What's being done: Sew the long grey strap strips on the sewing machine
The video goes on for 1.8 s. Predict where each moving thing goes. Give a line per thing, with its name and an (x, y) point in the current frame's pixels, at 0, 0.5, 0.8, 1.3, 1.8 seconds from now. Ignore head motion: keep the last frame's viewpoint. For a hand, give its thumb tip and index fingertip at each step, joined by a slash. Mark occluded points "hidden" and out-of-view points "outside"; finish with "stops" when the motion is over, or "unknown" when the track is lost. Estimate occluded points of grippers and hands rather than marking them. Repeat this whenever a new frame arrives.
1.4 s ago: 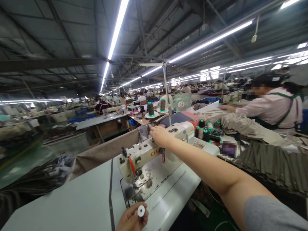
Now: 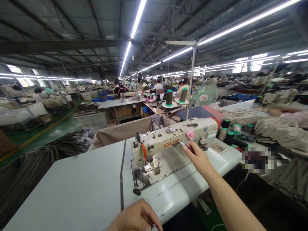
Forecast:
small silver bobbin: (155, 229) (155, 227) (154, 227) (151, 217) (141, 181)
pink thread snips: (185, 146) (174, 133) (174, 132) (164, 165) (161, 199)
left hand: (150, 230)/(159, 226) (149, 228)/(159, 224) (149, 228)/(159, 224) (149, 216)/(156, 212) (139, 182)/(142, 177)
right hand: (184, 146)/(185, 150) (177, 136)/(180, 138) (177, 134)/(180, 137) (165, 164)/(168, 169) (162, 199)/(168, 211)

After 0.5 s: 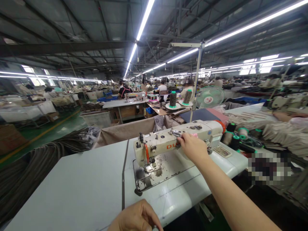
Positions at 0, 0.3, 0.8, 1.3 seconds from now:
small silver bobbin: (155, 230) (154, 230) (152, 220) (143, 181)
pink thread snips: (177, 135) (177, 134) (166, 167) (162, 202)
left hand: (150, 230)/(159, 227) (149, 230)/(159, 227) (150, 217)/(156, 214) (141, 183)/(144, 178)
right hand: (180, 138)/(182, 140) (180, 136)/(182, 139) (167, 166)/(170, 172) (163, 201)/(169, 215)

